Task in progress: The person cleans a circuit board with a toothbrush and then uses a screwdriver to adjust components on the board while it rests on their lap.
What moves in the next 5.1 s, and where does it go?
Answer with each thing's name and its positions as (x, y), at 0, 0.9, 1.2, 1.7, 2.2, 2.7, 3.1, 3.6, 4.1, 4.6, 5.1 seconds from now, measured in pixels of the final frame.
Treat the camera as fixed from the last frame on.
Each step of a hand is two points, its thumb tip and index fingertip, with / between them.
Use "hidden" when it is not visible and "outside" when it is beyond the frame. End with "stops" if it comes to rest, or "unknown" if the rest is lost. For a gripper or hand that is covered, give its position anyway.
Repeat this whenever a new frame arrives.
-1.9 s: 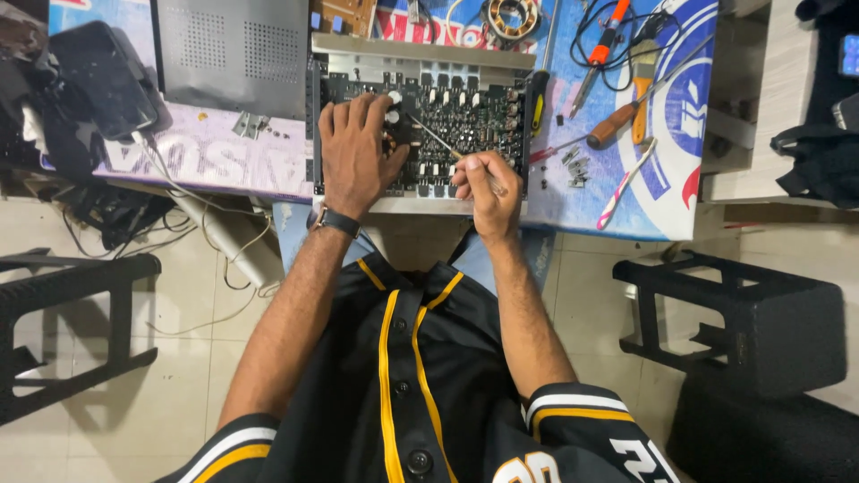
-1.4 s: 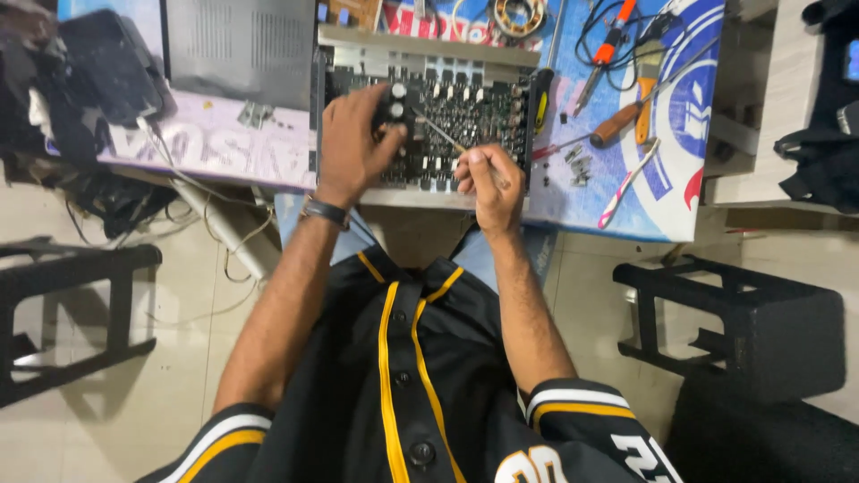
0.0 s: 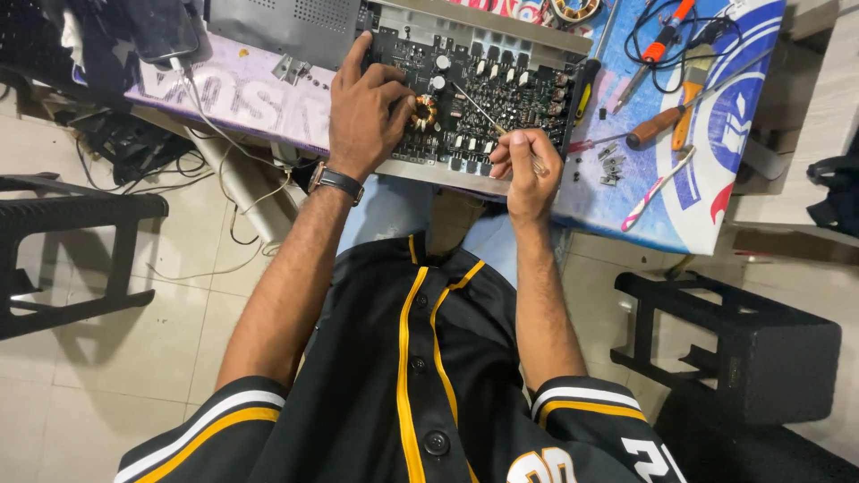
left hand: (417, 99)/(407, 96) (403, 96)/(412, 80) (407, 96)/(410, 88) (405, 114)/(420, 86) (407, 122)/(422, 89) stops

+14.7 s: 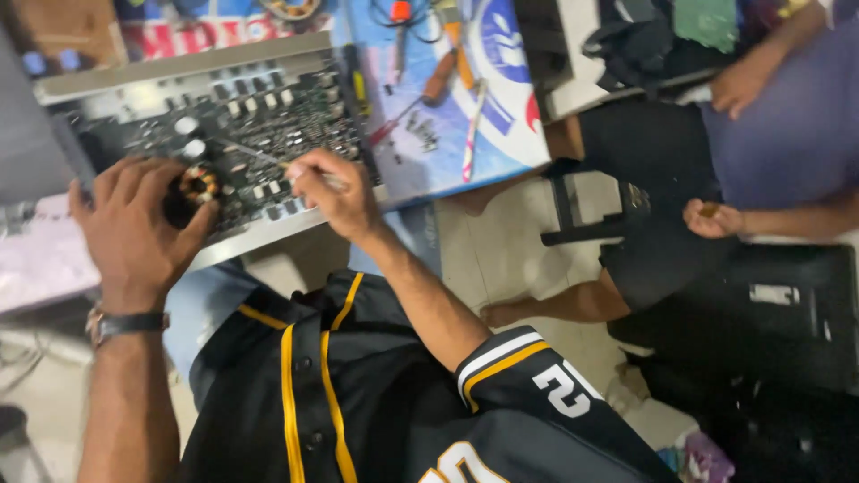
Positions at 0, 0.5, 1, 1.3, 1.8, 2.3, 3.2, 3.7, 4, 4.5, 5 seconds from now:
thin screwdriver with clear and red handle: (282, 165) (297, 162) (293, 160) (289, 164) (285, 165) (284, 166) (445, 169) (440, 172) stops
right hand: (297, 176)/(290, 179) (305, 168)/(297, 178) (300, 167)/(295, 175) (296, 169)/(291, 177) (295, 170)/(291, 183) (296, 171)/(292, 181) (465, 167)/(453, 168) (457, 168)/(445, 171) stops

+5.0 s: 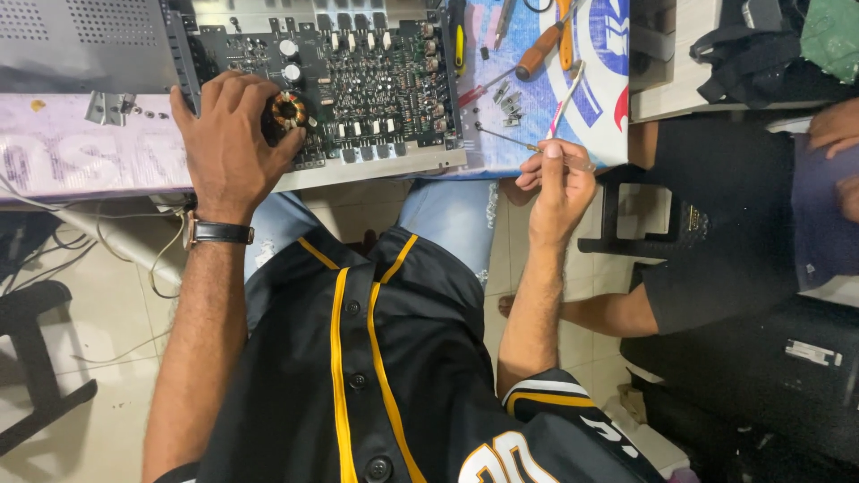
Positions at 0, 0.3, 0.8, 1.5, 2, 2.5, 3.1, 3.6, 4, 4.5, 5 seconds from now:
thin screwdriver with clear and red handle: (536, 148) (533, 148) (536, 145) (533, 147) (530, 146) (538, 147) (534, 145) (539, 144) (529, 140) (530, 141) (573, 152)
right hand: (555, 147)/(538, 147) (555, 148)/(537, 147) (559, 144)/(540, 146) (556, 145)/(538, 147) (554, 145)/(534, 147) (561, 146)/(539, 148) (556, 145)/(538, 146) (560, 143)/(541, 144) (549, 140)/(529, 143) (549, 141)/(532, 141) (583, 136)/(559, 148)

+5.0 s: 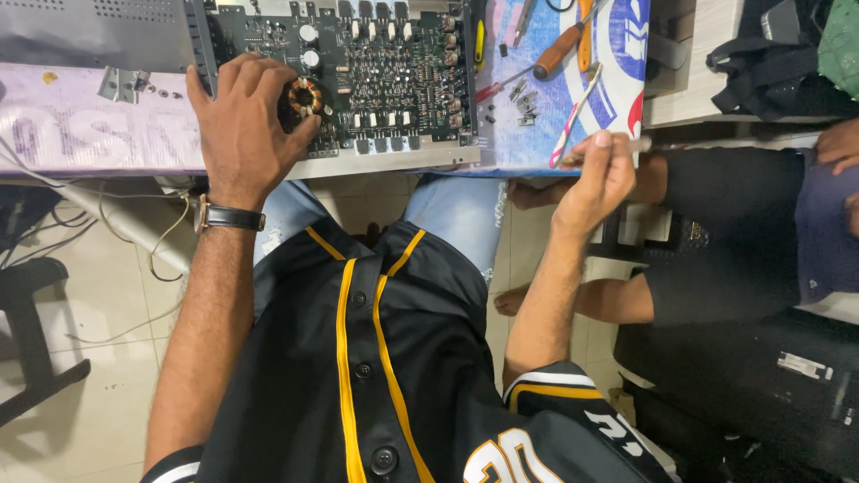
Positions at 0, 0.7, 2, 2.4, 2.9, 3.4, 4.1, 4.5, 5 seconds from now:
thin screwdriver with clear and red handle: (591, 153) (508, 122) (449, 204) (450, 222) (472, 215) (491, 188) (486, 187) (468, 189) (420, 190)
left hand: (319, 117)/(290, 77) (323, 118)/(293, 78) (422, 203)/(427, 184) (418, 203)/(416, 191) (371, 189)/(365, 174) (365, 193)/(352, 178) (369, 191)/(356, 177) (356, 188)/(340, 175) (318, 168)/(305, 154)
right hand: (602, 136)/(576, 148) (492, 117)/(495, 114) (423, 186)/(425, 179) (431, 193)/(420, 186) (531, 183)/(465, 181) (560, 185)/(511, 182) (548, 182)/(501, 182) (513, 183)/(478, 183) (465, 193)/(425, 180)

